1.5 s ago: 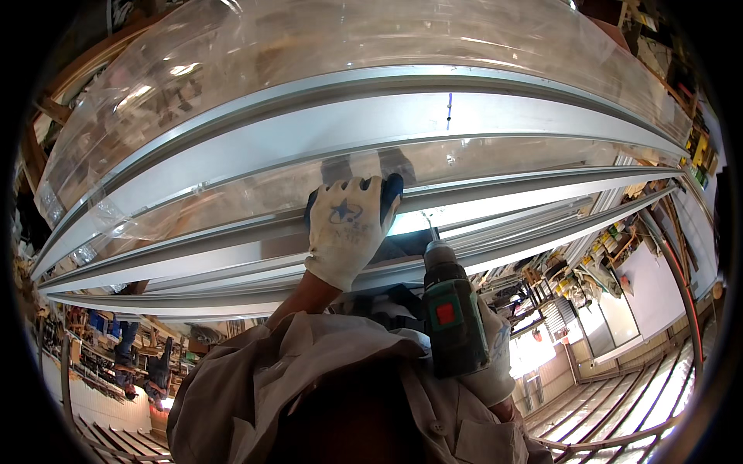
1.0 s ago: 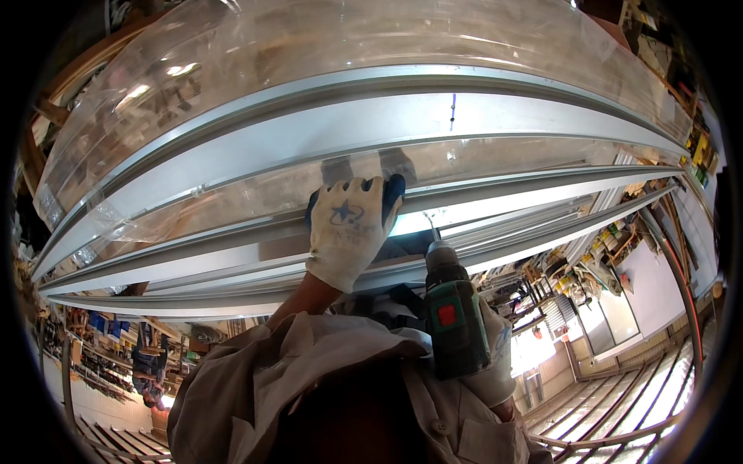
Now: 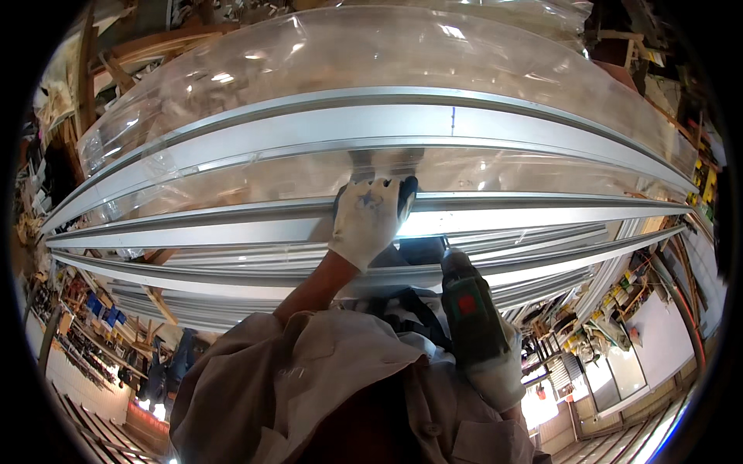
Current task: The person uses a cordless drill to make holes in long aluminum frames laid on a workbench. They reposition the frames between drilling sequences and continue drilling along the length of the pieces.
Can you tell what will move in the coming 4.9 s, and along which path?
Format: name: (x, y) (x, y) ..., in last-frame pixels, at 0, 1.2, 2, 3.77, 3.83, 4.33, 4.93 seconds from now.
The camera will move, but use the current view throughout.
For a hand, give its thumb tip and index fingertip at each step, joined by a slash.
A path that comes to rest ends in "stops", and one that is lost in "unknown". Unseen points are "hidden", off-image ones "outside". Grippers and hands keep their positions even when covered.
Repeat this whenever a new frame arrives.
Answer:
green cordless drill: (470, 311) (482, 334) (453, 327) (445, 334) stops
left hand: (405, 195)/(395, 191) (396, 246)/(392, 224) (397, 244)/(381, 242) (402, 250)/(393, 236) stops
right hand: (456, 331)/(464, 316) (466, 355)/(477, 341) (441, 345)/(453, 332) (437, 352)/(448, 334) stops

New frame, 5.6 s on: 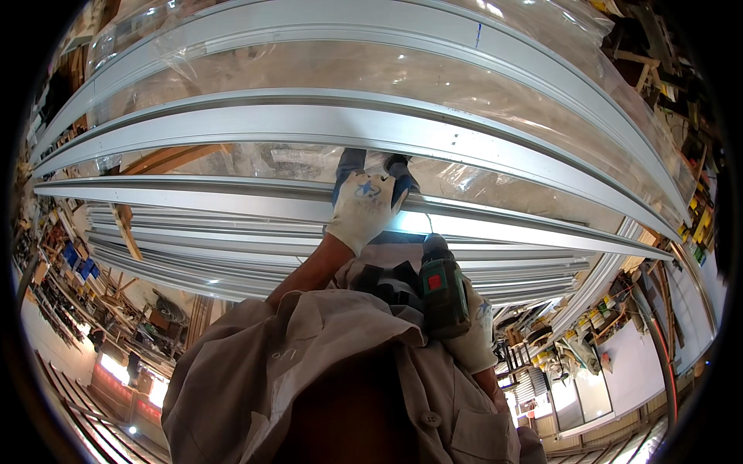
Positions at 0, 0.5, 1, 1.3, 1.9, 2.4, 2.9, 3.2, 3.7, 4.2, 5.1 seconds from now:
green cordless drill: (443, 289) (443, 289) (445, 266) (452, 279) (441, 289) (439, 289) (433, 289) (431, 287) (428, 290) (422, 293) (421, 290)
long silver aluminum frame: (406, 217) (406, 217) (412, 217) (401, 213) (400, 208) stops

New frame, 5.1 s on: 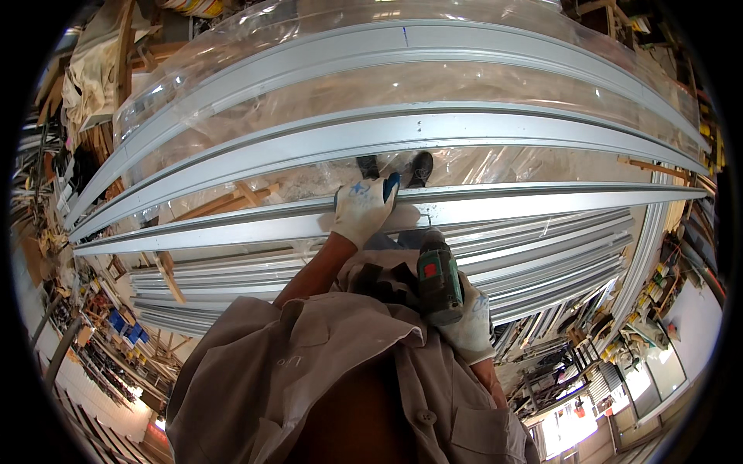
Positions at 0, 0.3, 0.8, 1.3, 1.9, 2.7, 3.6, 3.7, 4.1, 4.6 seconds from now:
green cordless drill: (438, 278) (437, 277) (436, 278) (438, 276) (421, 276) (413, 277) stops
left hand: (394, 186)/(384, 187) (392, 189)/(385, 184) (394, 187)/(388, 184) (392, 220)/(387, 200) (388, 236)/(383, 198) stops
right hand: (424, 301)/(442, 278) (426, 300)/(443, 281) (426, 299)/(442, 281) (425, 298)/(441, 278) (409, 292)/(433, 261) (391, 299)/(419, 278) (395, 293)/(419, 277) (396, 292)/(419, 278) (396, 292)/(416, 279) (396, 292)/(420, 273)

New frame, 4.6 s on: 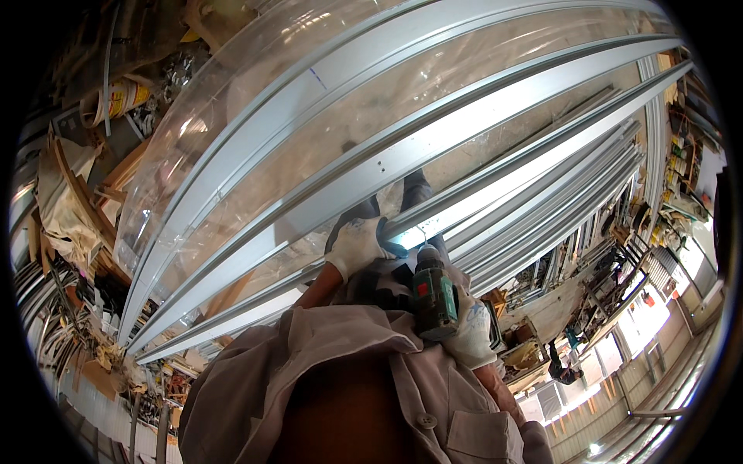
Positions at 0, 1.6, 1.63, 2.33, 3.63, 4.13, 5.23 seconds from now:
green cordless drill: (433, 295) (503, 254) (505, 253) (479, 276) (458, 243) (523, 235) (614, 163)
long silver aluminum frame: (401, 233) (412, 206) (417, 205) (507, 132) (589, 55) (610, 54) (595, 104)
left hand: (396, 255)/(382, 219) (400, 224)/(388, 195) (396, 213)/(385, 189) (487, 154)/(467, 117) (576, 55)/(559, 51) (598, 70)/(579, 69) (595, 93)/(574, 87)
right hand: (422, 315)/(439, 288) (499, 271)/(504, 261) (501, 270)/(505, 261) (472, 283)/(470, 284) (459, 235)/(444, 238) (519, 238)/(511, 237) (598, 156)/(594, 156)

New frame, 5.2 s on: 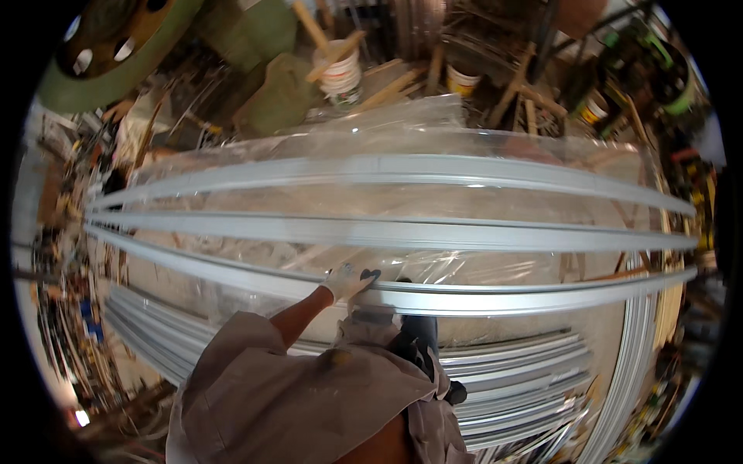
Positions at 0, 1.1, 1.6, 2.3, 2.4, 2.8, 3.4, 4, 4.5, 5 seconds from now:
green cordless drill: (456, 393) (455, 365) (455, 361) (452, 361) (456, 361) (469, 354) (487, 342) (463, 353) (479, 361) (417, 268)
long silver aluminum frame: (381, 296) (435, 293) (434, 293) (440, 287) (437, 286) (418, 290) (383, 285) (363, 285) stops
left hand: (375, 280)/(367, 274) (403, 276)/(400, 278) (408, 278)/(403, 281) (416, 275)/(413, 273) (422, 274)/(419, 267) (415, 281)/(406, 271) (378, 302)/(370, 280) (358, 277)/(357, 257) (370, 229)/(369, 219) (368, 225)/(363, 225)
right hand: (430, 376)/(432, 377) (446, 370)/(446, 373) (442, 369)/(443, 373) (441, 363)/(441, 368) (441, 362)/(441, 367) (455, 360)/(456, 364) (476, 351)/(475, 354) (440, 358)/(443, 353) (461, 380)/(468, 367) (409, 285)/(419, 275)

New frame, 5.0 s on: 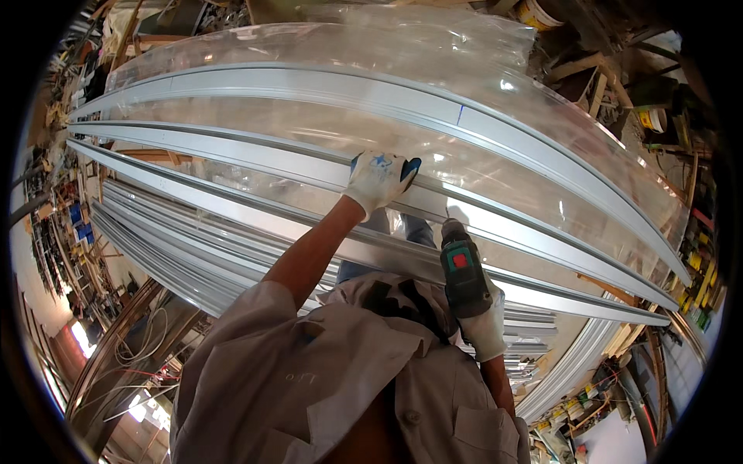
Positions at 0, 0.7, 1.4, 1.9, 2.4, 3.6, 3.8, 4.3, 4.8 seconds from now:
green cordless drill: (463, 268) (454, 264) (451, 261) (459, 268) (476, 268) (482, 271) stops
left hand: (408, 172)/(399, 166) (415, 175)/(401, 172) (413, 180)/(401, 176) (422, 188)/(412, 179) (434, 197)/(425, 187) stops
right hand: (450, 288)/(461, 276) (431, 285)/(453, 265) (437, 286)/(454, 258) (444, 290)/(461, 271) (466, 283)/(478, 264) (472, 281)/(484, 261) (472, 283)/(484, 263) (474, 285)/(487, 267) (474, 287)/(487, 269)

